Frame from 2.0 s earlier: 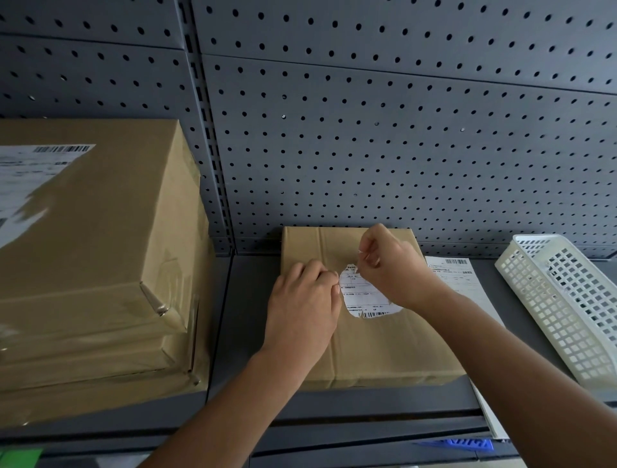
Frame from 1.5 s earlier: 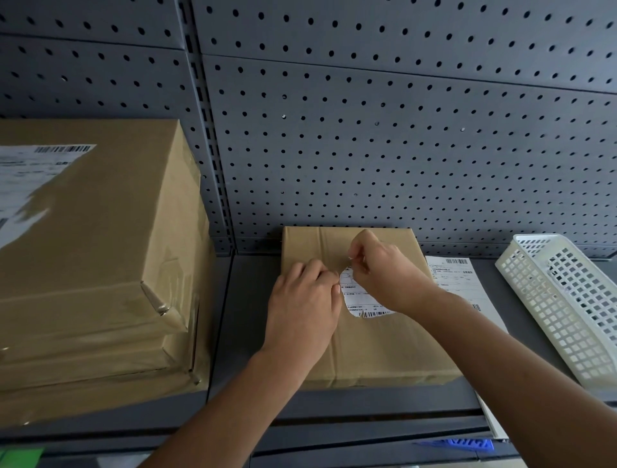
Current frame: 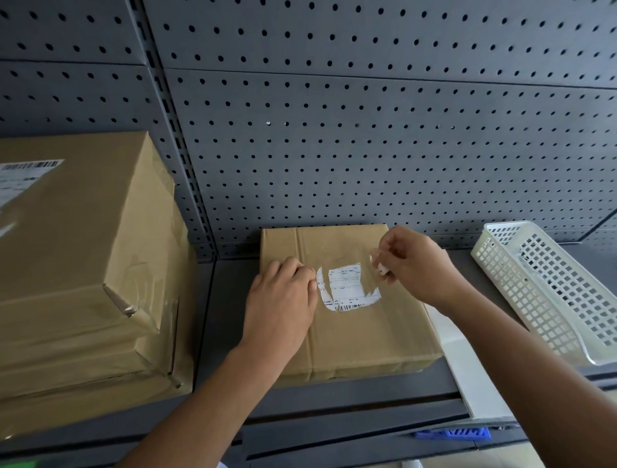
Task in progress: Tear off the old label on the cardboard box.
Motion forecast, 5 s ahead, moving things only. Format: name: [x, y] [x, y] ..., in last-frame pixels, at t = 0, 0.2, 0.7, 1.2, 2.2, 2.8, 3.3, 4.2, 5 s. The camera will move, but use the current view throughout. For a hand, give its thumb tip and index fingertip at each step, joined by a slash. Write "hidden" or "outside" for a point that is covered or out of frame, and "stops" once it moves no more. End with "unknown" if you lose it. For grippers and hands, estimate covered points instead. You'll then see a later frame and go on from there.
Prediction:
right hand: [378, 251]/[386, 259] [386, 254]/[371, 257] [383, 261]/[365, 262] [377, 265]/[361, 261] [378, 261]/[363, 260] [383, 256]/[368, 257] [376, 259]/[362, 259] [348, 258]/[330, 264] [351, 263]/[332, 265]

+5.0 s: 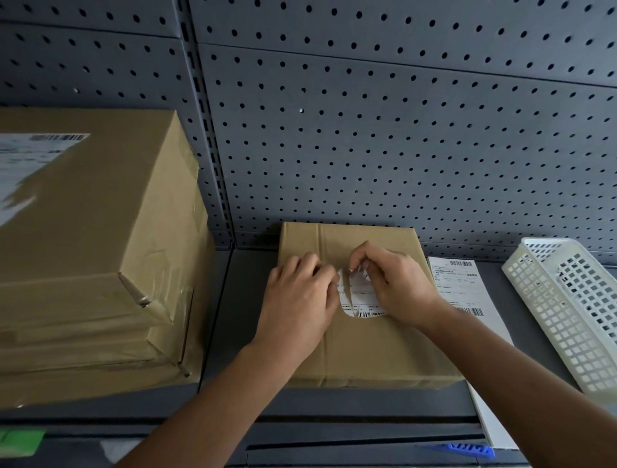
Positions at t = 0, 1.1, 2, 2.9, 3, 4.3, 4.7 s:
white shipping label: [361, 295] [360, 297] [361, 296] [362, 296] [365, 297] [366, 299] [375, 294]
right hand: [374, 266]/[354, 268] [372, 269]/[351, 271] [377, 271]/[353, 273] [360, 279]/[349, 276] [357, 283]/[350, 280] [366, 285]/[364, 289] [416, 294]/[408, 298]

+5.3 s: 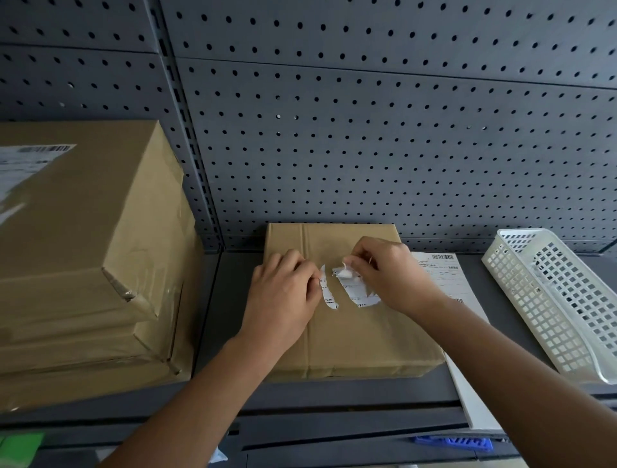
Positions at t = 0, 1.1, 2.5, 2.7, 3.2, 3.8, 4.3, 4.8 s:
white shipping label: [355, 288] [341, 291] [329, 290] [329, 288] [330, 289] [329, 291] [330, 285] [330, 286]
right hand: [346, 260]/[355, 267] [341, 264]/[328, 261] stops

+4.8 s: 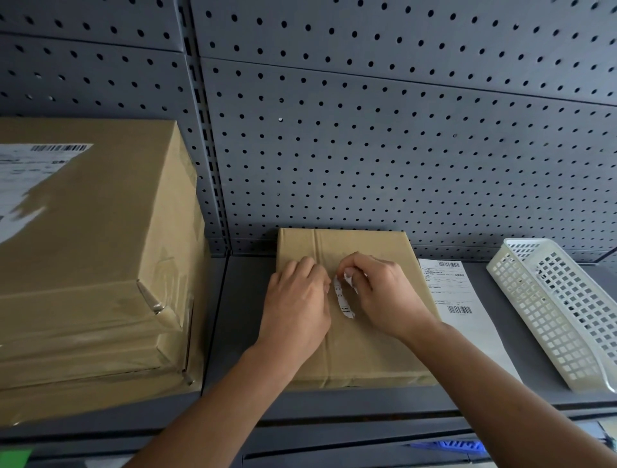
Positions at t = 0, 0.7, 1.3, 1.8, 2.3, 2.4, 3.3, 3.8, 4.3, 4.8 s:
white shipping label: [346, 293] [346, 293] [347, 293] [350, 295] [356, 297] [356, 297] [364, 298] [376, 293] [376, 292] [370, 293]
right hand: [357, 267]/[343, 273] [354, 263]/[342, 269] [358, 263]/[344, 270] [344, 275]/[337, 277] [339, 278]/[338, 273] [343, 281]/[342, 278] [359, 290]/[358, 294] [414, 246]/[401, 270] [411, 269]/[389, 266] [376, 262]/[356, 265]

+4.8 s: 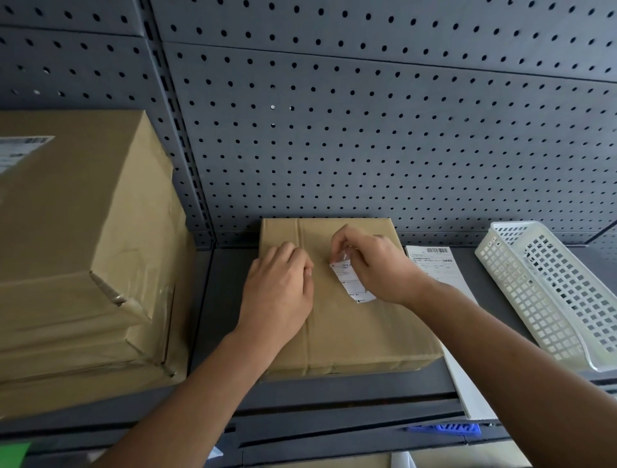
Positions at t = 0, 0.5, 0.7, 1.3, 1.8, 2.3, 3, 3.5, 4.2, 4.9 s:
white shipping label: [352, 281] [351, 284] [351, 284] [351, 284] [356, 283] [357, 288] [361, 292] [356, 284] [356, 284] [363, 286]
right hand: [358, 249]/[337, 253] [358, 254]/[336, 256] [358, 251]/[338, 253] [359, 254]/[339, 256] [341, 263]/[327, 255] [349, 260]/[327, 258] [330, 261]/[319, 259] [349, 259]/[339, 251] [346, 265]/[334, 259] [366, 270]/[346, 261]

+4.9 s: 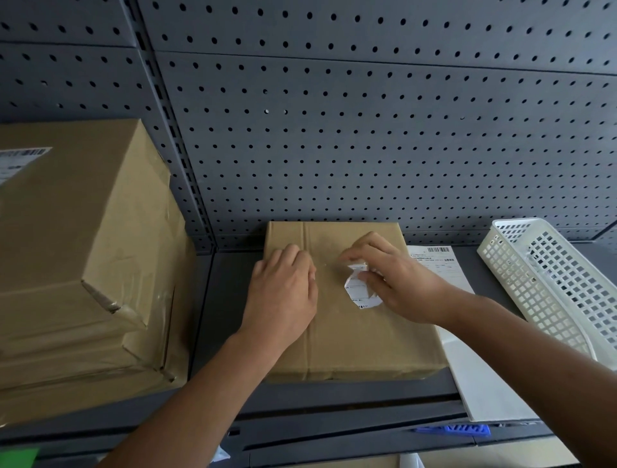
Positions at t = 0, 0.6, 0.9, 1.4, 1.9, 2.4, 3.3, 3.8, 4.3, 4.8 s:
white shipping label: [362, 288] [374, 294] [430, 267] [394, 283] [368, 268] [361, 271] stops
right hand: [364, 272]/[344, 263] [395, 284]/[381, 290] [432, 253]/[418, 261] [379, 269]/[392, 279] [379, 256]/[359, 257] [380, 261]/[358, 262] stops

